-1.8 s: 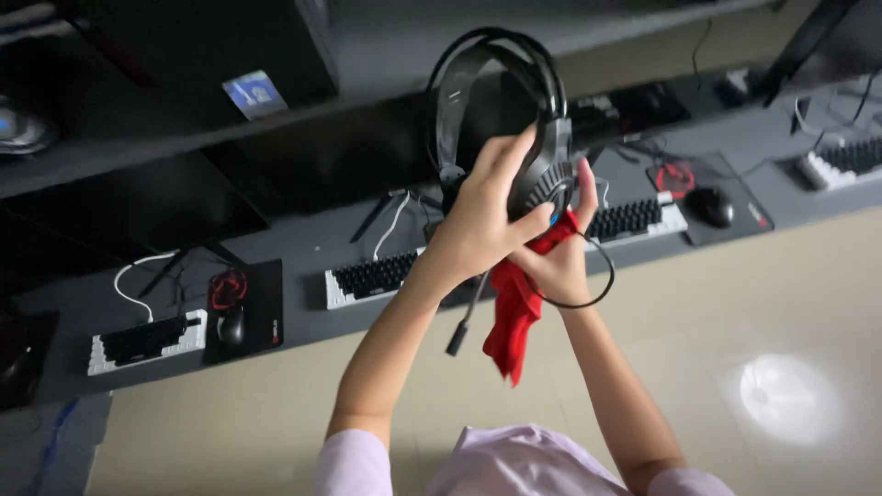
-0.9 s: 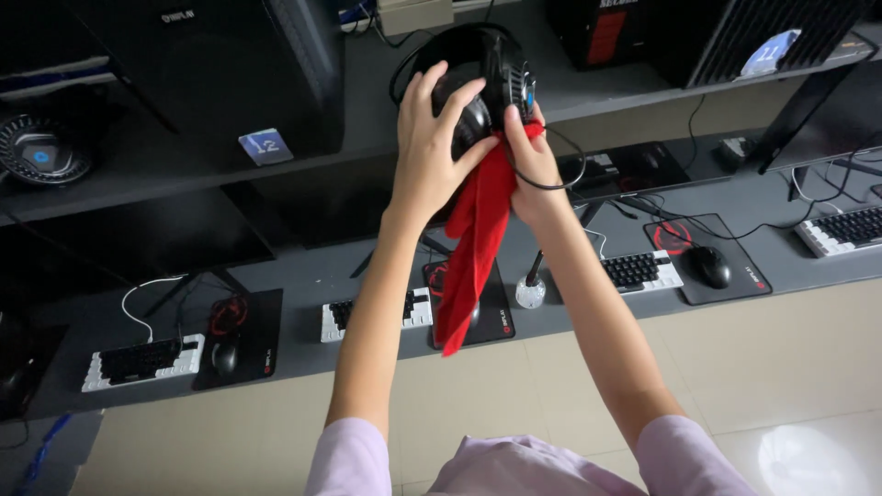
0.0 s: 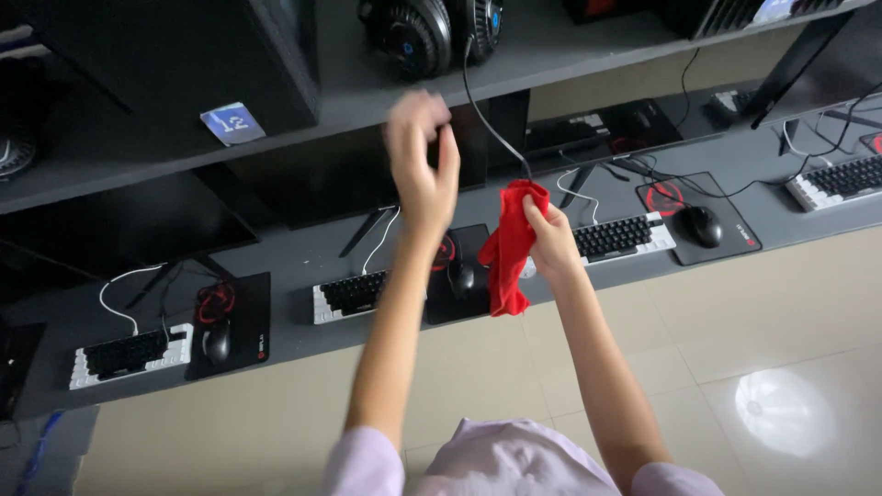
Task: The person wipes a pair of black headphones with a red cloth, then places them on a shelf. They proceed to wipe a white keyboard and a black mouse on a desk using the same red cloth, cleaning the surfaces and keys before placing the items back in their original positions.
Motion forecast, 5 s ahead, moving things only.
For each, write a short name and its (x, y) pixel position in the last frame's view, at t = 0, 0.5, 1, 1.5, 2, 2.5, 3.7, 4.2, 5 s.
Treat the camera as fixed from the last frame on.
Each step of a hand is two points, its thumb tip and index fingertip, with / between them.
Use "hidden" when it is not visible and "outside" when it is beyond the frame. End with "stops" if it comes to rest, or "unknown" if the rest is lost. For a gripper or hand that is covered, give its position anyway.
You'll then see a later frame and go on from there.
red cloth: (511, 248) (524, 276) (523, 313) (483, 357) (466, 322) (457, 339) (473, 315) (463, 316) (447, 281)
left hand: (455, 129)/(441, 100) (534, 166)/(535, 168) (535, 251)/(519, 214) (454, 295)/(488, 297) (457, 349)/(448, 336) (418, 356)/(438, 366) (461, 323)/(471, 338) (463, 334)/(473, 350) (459, 282)/(449, 298)
right hand: (529, 200)/(515, 200) (531, 228)/(516, 234) (529, 267)/(517, 267) (471, 327)/(463, 319) (455, 360)/(451, 351) (461, 315)/(446, 295) (498, 316)/(483, 306) (463, 283)/(456, 288) (444, 244)/(441, 248)

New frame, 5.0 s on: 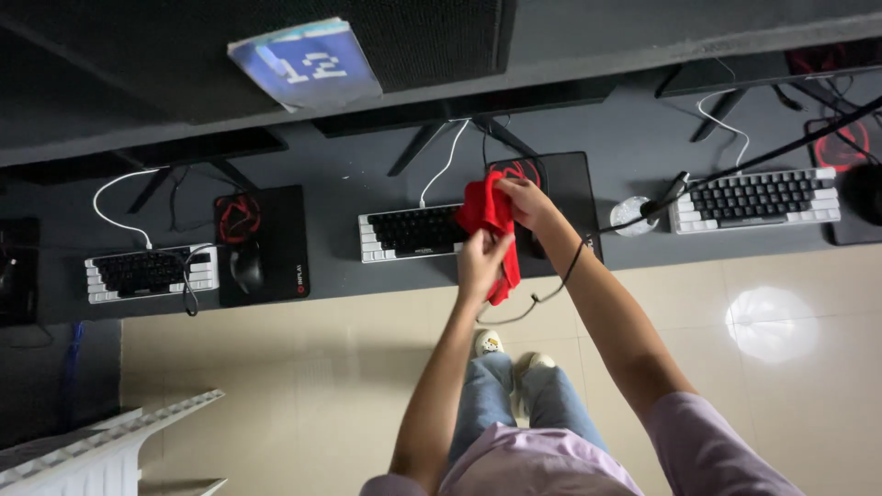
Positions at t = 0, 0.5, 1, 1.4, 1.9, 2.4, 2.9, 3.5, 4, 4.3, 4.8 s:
red cloth: (491, 223) (492, 211) (480, 221) (524, 224) (529, 214) (505, 201) (503, 200) (496, 208) (504, 217) (503, 220) (498, 207)
left hand: (511, 236)/(495, 250) (508, 251)/(490, 262) (470, 212)/(471, 222) (478, 153)/(476, 142) (480, 138)/(475, 138) (469, 151)/(465, 151) (469, 155)/(458, 143) (463, 149)/(468, 143) (458, 152)/(461, 146) (454, 159)/(456, 162) (482, 163)/(485, 158)
right hand: (497, 180)/(491, 184) (487, 126)/(485, 127) (492, 157)/(483, 161) (553, 174)/(536, 164) (555, 165)/(535, 157) (516, 115)/(509, 116) (522, 130)/(520, 130) (484, 133)/(483, 116) (488, 148)/(478, 136) (496, 164)/(483, 151) (510, 122)/(508, 117)

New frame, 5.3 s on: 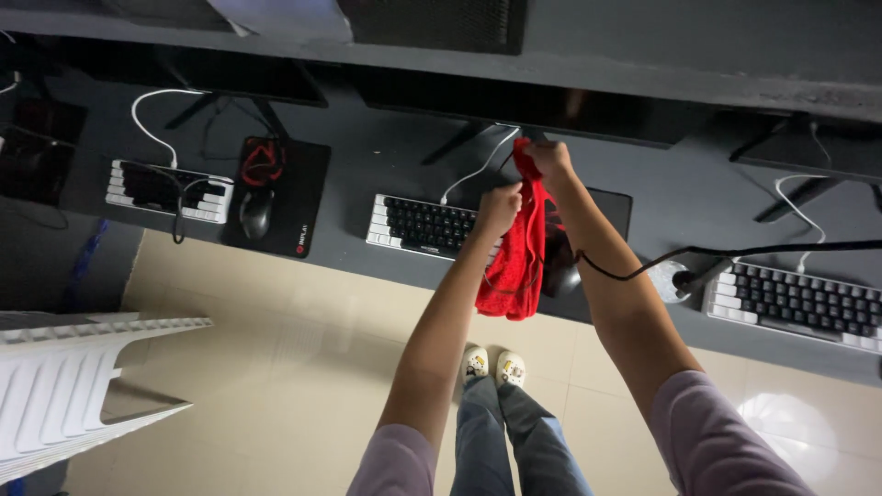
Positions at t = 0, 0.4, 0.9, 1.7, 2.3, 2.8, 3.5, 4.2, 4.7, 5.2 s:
red cloth: (518, 241) (514, 244) (500, 268) (504, 277) (514, 282) (513, 300) (557, 315) (568, 280) (558, 287) (561, 306)
black computer mouse: (561, 269) (561, 269) (561, 269) (561, 269) (561, 269) (561, 269) (536, 301) (551, 319) (557, 314) (565, 309)
left hand: (518, 193)/(522, 184) (505, 183)/(509, 184) (508, 175)/(507, 174) (503, 186)/(513, 188) (536, 233)/(540, 230) (538, 237)/(548, 245) (545, 304)/(542, 287) (540, 268)/(555, 260) (534, 262)/(571, 265) (550, 257)/(545, 244)
right hand: (523, 149)/(523, 144) (521, 154)/(519, 155) (512, 210)/(507, 210) (522, 227)/(529, 220) (542, 251)/(547, 243) (548, 290)/(554, 277) (568, 291)/(571, 283) (563, 295)/(564, 262) (551, 312)/(554, 281) (565, 292)/(577, 267)

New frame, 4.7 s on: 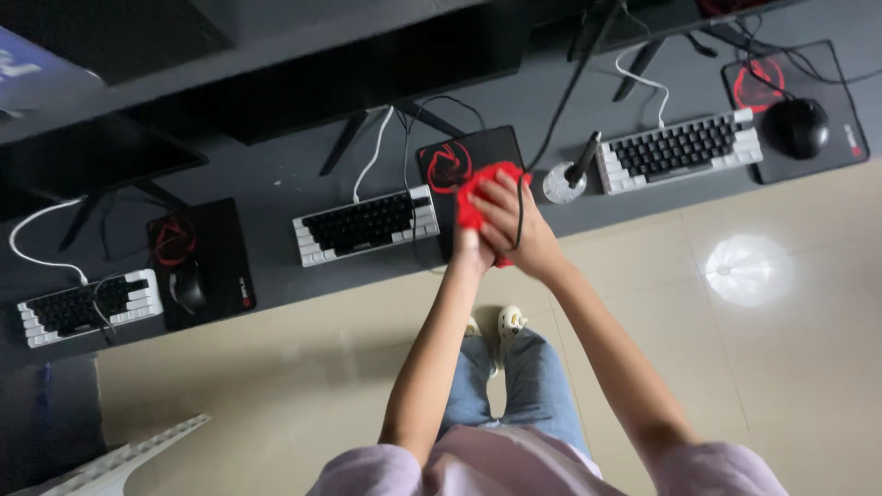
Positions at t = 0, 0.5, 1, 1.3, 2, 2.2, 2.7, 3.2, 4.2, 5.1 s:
red cloth: (482, 201) (497, 220) (503, 206) (501, 241) (493, 253) (494, 259) (457, 300) (429, 273) (461, 203) (473, 192)
black computer mouse: (491, 225) (492, 215) (493, 206) (488, 206) (468, 203) (472, 198) (568, 160) stops
left hand: (459, 191)/(496, 180) (470, 179)/(465, 170) (479, 195)/(482, 181) (463, 185)/(479, 190) (463, 181)/(441, 176) (464, 190)/(441, 179) (424, 296)/(428, 280) (388, 255)/(393, 248) (434, 147)/(431, 157) (429, 196)/(432, 179)
right hand: (485, 227)/(476, 197) (494, 204)/(498, 178) (501, 190)/(501, 193) (513, 193)/(506, 217) (505, 264)/(494, 253) (508, 276)/(496, 260) (481, 308)/(455, 272) (462, 254)/(434, 250) (477, 151)/(460, 148) (476, 100)/(468, 98)

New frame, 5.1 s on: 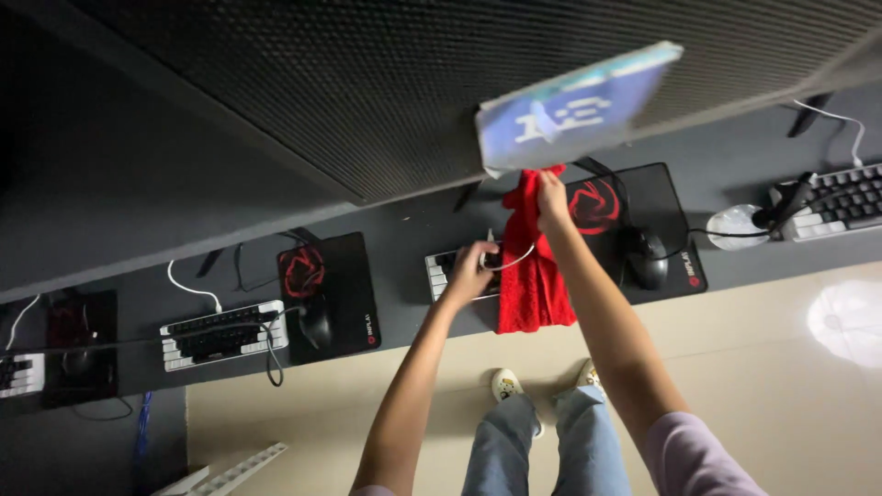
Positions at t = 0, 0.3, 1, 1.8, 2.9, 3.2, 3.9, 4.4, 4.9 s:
red cloth: (532, 262) (531, 270) (521, 267) (528, 278) (528, 273) (528, 269) (468, 254) (454, 262) (508, 245)
white keyboard with black keys: (493, 267) (493, 267) (493, 267) (493, 267) (493, 267) (493, 267) (468, 253) (453, 249) (427, 246)
left hand: (492, 269)/(496, 255) (478, 237)/(491, 220) (542, 171)/(543, 180) (537, 187)/(534, 183) (508, 194)/(505, 193) (472, 211)/(470, 204) (397, 263)/(414, 256) (396, 262)/(404, 254) (426, 245)/(417, 232)
right hand: (539, 175)/(531, 173) (537, 207)/(530, 207) (517, 237)/(509, 232) (514, 228)/(517, 216) (502, 225)/(516, 218) (505, 221)/(514, 218) (426, 267)/(427, 232) (414, 266)/(411, 232) (498, 249)/(506, 217)

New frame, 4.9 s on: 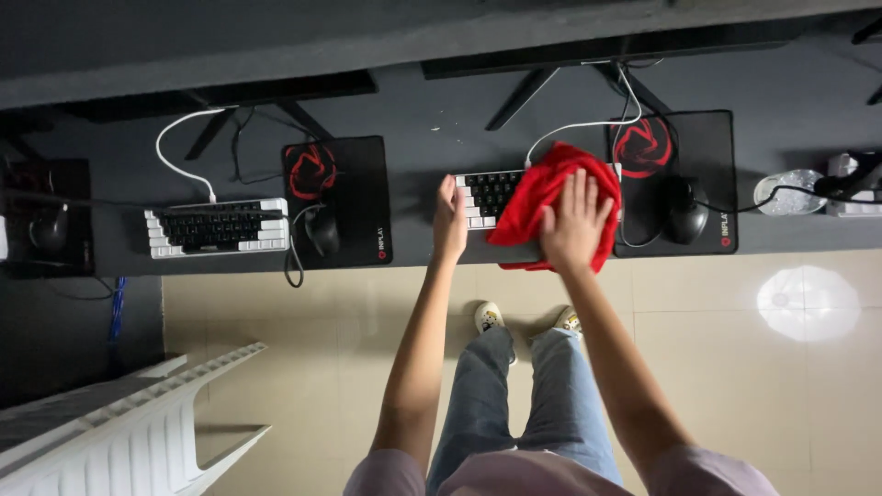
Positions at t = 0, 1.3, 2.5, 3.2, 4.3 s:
red cloth: (555, 204) (507, 211) (500, 214) (539, 212) (556, 234)
white keyboard with black keys: (535, 197) (534, 202) (541, 202) (529, 194) (508, 209)
left hand: (462, 189)/(452, 173) (433, 197)/(442, 180) (447, 198)/(448, 184) (486, 201)/(453, 175) (559, 219)/(552, 210)
right hand: (543, 207)/(561, 173) (455, 213)/(448, 180) (472, 226)/(463, 191) (533, 204)/(539, 168) (570, 250)/(567, 236)

